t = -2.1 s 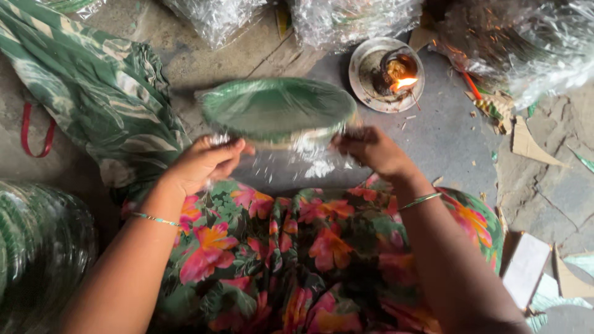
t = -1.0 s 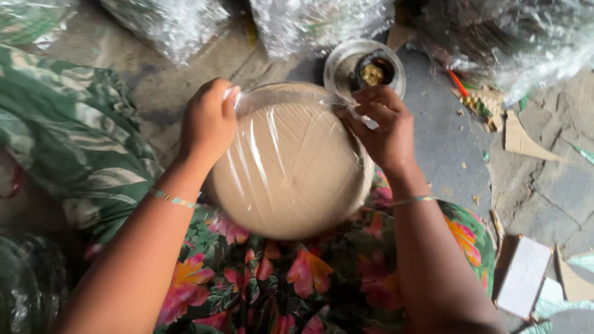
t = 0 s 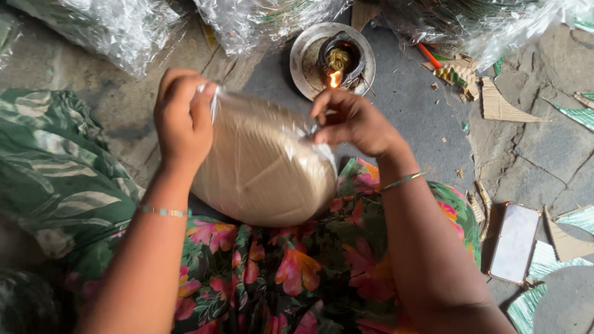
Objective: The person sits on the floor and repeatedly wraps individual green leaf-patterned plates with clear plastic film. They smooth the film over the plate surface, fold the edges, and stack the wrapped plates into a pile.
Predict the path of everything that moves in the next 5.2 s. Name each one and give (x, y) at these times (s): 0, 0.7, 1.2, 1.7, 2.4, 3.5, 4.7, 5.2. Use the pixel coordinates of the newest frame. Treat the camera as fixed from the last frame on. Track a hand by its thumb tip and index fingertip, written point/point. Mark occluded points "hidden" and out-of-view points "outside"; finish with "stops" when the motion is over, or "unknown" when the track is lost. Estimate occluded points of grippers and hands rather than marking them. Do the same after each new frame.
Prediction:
green leaf-patterned plates in clear plastic: (262, 160) (262, 176) (284, 160) (243, 179) (226, 124) (248, 154) (251, 189) (293, 154)
left hand: (209, 89)/(208, 90) (145, 124)/(167, 132) (232, 178)/(220, 170) (181, 194)/(161, 157) (189, 188)/(185, 181) (166, 115)/(165, 119) (247, 126)/(241, 125) (230, 164)/(225, 164)
right hand: (314, 129)/(314, 115) (269, 124)/(266, 110) (338, 94)/(340, 102) (303, 160)/(307, 148) (298, 157)/(302, 155) (309, 106)/(309, 105) (273, 148)/(273, 138) (341, 92)/(341, 95)

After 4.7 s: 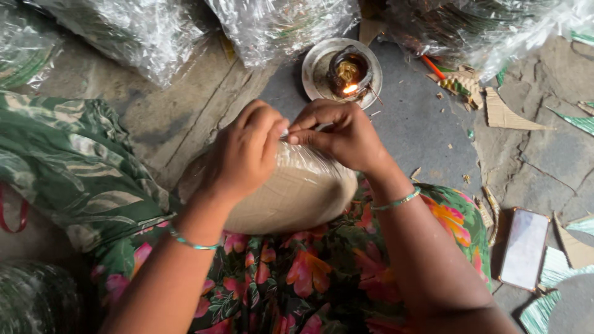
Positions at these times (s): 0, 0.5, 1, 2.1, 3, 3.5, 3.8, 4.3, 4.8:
green leaf-patterned plates in clear plastic: (271, 186) (307, 157) (242, 167) outside stops
green leaf-patterned plates in clear plastic: hidden hidden hidden hidden hidden (222, 146) (235, 117) (241, 130) (240, 250)
left hand: (274, 122)/(269, 121) (251, 164)/(245, 165) (184, 190)/(140, 155) (111, 151)/(36, 110) unknown
right hand: (295, 143)/(296, 134) (354, 99)/(354, 102) (313, 152)/(300, 133) (239, 139)/(225, 131) (353, 84)/(371, 51) (349, 82)/(341, 84) (333, 167)/(341, 165) (291, 166)/(301, 170) (425, 217)/(408, 193)

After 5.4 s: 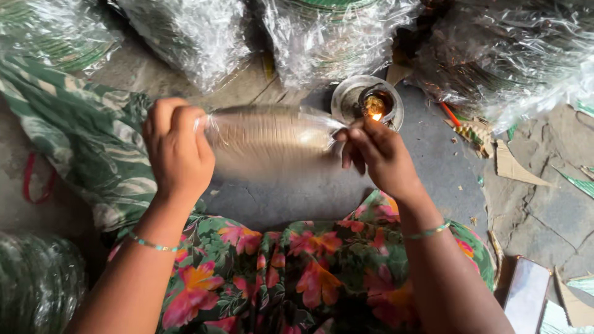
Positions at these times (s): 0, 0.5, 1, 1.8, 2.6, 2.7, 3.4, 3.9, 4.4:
green leaf-patterned plates in clear plastic: (272, 144) (311, 181) (305, 175) (308, 189) (280, 172) (273, 176) (276, 146) (291, 218) (272, 155)
left hand: (201, 126)/(196, 120) (290, 117)/(285, 117) (283, 108)/(279, 107) (234, 144)/(234, 161) (229, 169)/(219, 162) (220, 170)/(209, 151) (230, 197)/(223, 179) (135, 163)/(131, 169) (191, 110)/(192, 111)
right hand: (355, 135)/(345, 145) (364, 137)/(362, 133) (364, 135)/(370, 132) (350, 125)/(350, 121) (351, 142)/(350, 144) (340, 157)/(343, 153) (330, 184)/(335, 185) (431, 157)/(418, 136) (355, 131)/(357, 131)

